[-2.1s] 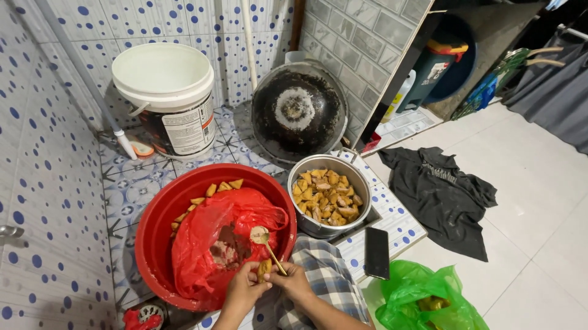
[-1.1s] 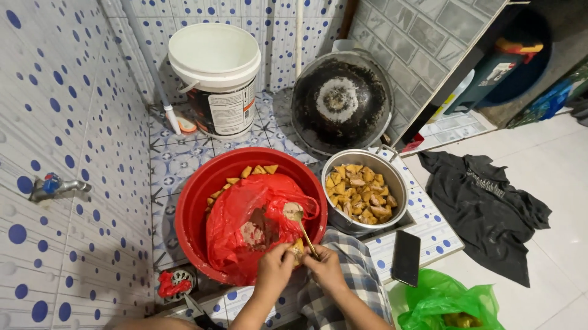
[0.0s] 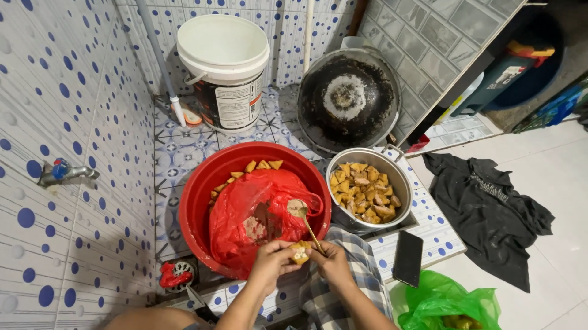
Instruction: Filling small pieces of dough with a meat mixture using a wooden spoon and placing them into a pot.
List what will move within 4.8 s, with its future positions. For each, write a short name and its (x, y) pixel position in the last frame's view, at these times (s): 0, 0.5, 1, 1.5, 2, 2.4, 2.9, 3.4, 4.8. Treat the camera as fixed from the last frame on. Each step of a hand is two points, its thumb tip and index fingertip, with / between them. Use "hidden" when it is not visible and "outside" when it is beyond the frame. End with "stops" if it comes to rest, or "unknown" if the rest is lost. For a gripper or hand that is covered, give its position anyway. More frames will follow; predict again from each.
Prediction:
gold-colored spoon: (306, 223) (298, 223) (276, 215) hidden hidden hidden (259, 241) (277, 226) (271, 237)
golden triangular dough piece: (300, 252) (295, 251) (257, 225) (245, 226) (246, 226) (245, 226) (239, 223) (232, 219) (250, 232)
left hand: (293, 250)/(296, 247) (289, 249)/(292, 242) (251, 224)/(249, 219) (234, 227)/(238, 222) (236, 229)/(238, 222) (235, 229)/(237, 221) (227, 227)/(229, 219) (226, 219)/(224, 216) (235, 231)/(243, 230)
right hand: (309, 252)/(305, 248) (304, 251)/(301, 248) (293, 226)/(287, 224) (266, 239)/(270, 232) (260, 246)/(259, 244) (266, 243)/(261, 248) (273, 244)/(267, 244) (297, 234)/(291, 234) (299, 263)/(283, 243)

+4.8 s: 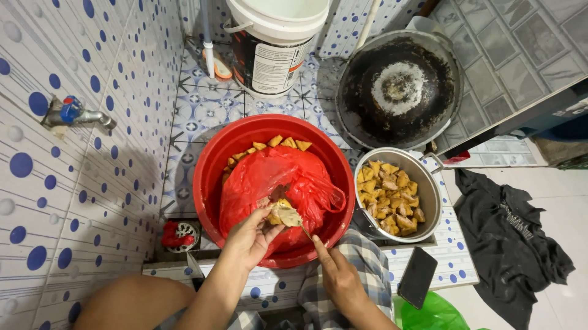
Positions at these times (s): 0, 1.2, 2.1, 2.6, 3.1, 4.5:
gold-colored spoon: (301, 226) (314, 232) (316, 223) (305, 233) (332, 224) (317, 224)
golden triangular dough piece: (278, 214) (293, 225) (295, 223) (289, 218) (267, 193) (317, 258)
left hand: (264, 209)/(271, 209) (288, 222)/(292, 211) (283, 219)/(290, 218) (275, 215)/(283, 216) (252, 195)/(258, 193) (307, 250)/(312, 256)
right hand: (325, 261)/(315, 237) (342, 249)/(331, 246) (325, 256)/(323, 238) (319, 266)/(315, 247) (345, 257)/(341, 241) (329, 265)/(325, 244)

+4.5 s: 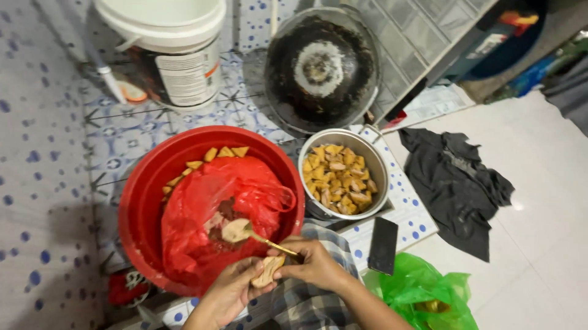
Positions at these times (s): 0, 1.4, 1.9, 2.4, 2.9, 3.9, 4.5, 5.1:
gold-colored spoon: (255, 237) (323, 193) (316, 195) (316, 196) (315, 196) (272, 216) stops
golden triangular dough piece: hidden hidden hidden hidden (175, 164) (262, 246) (264, 250) (264, 254)
left hand: (259, 264)/(267, 267) (212, 212)/(216, 209) (164, 186)/(163, 186) (177, 196)/(180, 192) (177, 186)/(171, 168) (269, 264)/(259, 242) (260, 254)/(258, 244) (255, 250)/(261, 244)
right hand: (278, 275)/(270, 255) (312, 220)/(320, 220) (301, 219)/(309, 218) (306, 219)/(314, 219) (302, 219)/(309, 219) (267, 253)/(267, 243) (274, 251)/(274, 242) (275, 252)/(271, 245)

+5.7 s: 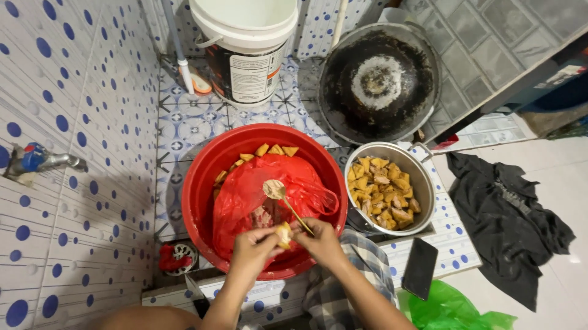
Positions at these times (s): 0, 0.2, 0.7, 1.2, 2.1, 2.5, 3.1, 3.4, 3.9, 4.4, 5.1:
gold-colored spoon: (288, 204) (274, 205) hidden hidden (297, 230) (291, 229) (289, 242) (296, 248) (308, 238) (301, 248) (303, 248)
golden triangular dough piece: (284, 236) (257, 220) (249, 219) (246, 217) (260, 223) (266, 232) (267, 237) (265, 235) (261, 222) (279, 238) (281, 239)
left hand: (278, 241)/(279, 231) (252, 226)/(248, 218) (243, 223)/(242, 216) (239, 221)/(239, 214) (254, 225)/(255, 220) (257, 227)/(264, 228) (252, 233)/(261, 232) (250, 233)/(259, 232) (253, 225)/(254, 212) (269, 237)/(271, 225) (269, 238)/(272, 228)
right hand: (294, 237)/(291, 228) (292, 222)/(286, 214) (268, 226)/(270, 224) (269, 228)/(266, 229) (322, 249)/(309, 243) (316, 259)/(307, 238) (314, 272)/(300, 252) (320, 277)/(309, 258) (335, 258)/(322, 252) (330, 264)/(318, 257) (331, 266)/(320, 260)

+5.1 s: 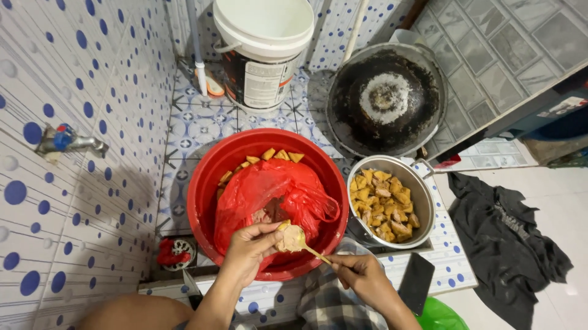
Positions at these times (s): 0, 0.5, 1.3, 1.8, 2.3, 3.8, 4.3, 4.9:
gold-colored spoon: (309, 248) (313, 241) (307, 248) (326, 250) (327, 237) (417, 225) (371, 226) (373, 227)
golden triangular dough piece: (288, 237) (289, 240) (287, 234) (270, 220) (299, 257) hidden hidden hidden
left hand: (278, 235)/(280, 226) (284, 236)/(288, 226) (274, 229)/(283, 228) (257, 217)/(264, 213) (295, 250)/(301, 244) (283, 243)/(292, 245) (223, 185)/(222, 182) (226, 185)/(231, 173)
right hand: (336, 268)/(324, 262) (342, 263)/(330, 254) (332, 280)/(321, 260) (347, 282)/(338, 264) (351, 267)/(344, 255) (404, 242)/(407, 238) (355, 249)/(362, 250) (356, 249)/(363, 249)

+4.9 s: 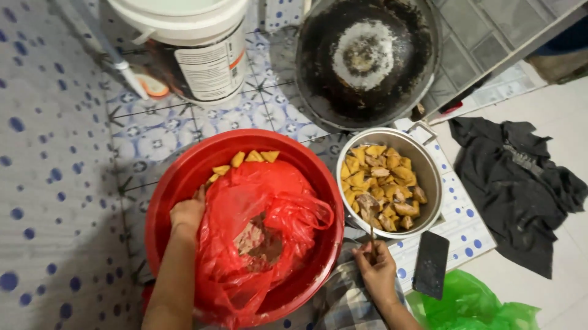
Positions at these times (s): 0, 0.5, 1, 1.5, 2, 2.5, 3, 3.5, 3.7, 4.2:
gold-colored spoon: (371, 223) (371, 223) (361, 220) (292, 242) (282, 240) (275, 252) (260, 243) hidden hidden hidden
golden triangular dough piece: hidden hidden (224, 218) (283, 274) (281, 285) (274, 297) (251, 284) (227, 281) stops
left hand: (197, 202)/(201, 185) (195, 197)/(192, 200) (221, 223)/(220, 210) (277, 290)/(274, 276) (271, 295)/(269, 283) (267, 298)/(270, 292) (242, 286)/(242, 277) (217, 284)/(221, 277) stops
right hand: (356, 253)/(364, 252) (357, 251)/(364, 250) (347, 247)/(355, 250) (287, 286)/(291, 279) (291, 286)/(287, 278) (288, 293)/(284, 283) (280, 271)/(276, 262) (248, 244)/(254, 229) (254, 235)/(255, 243) (258, 253)/(252, 250)

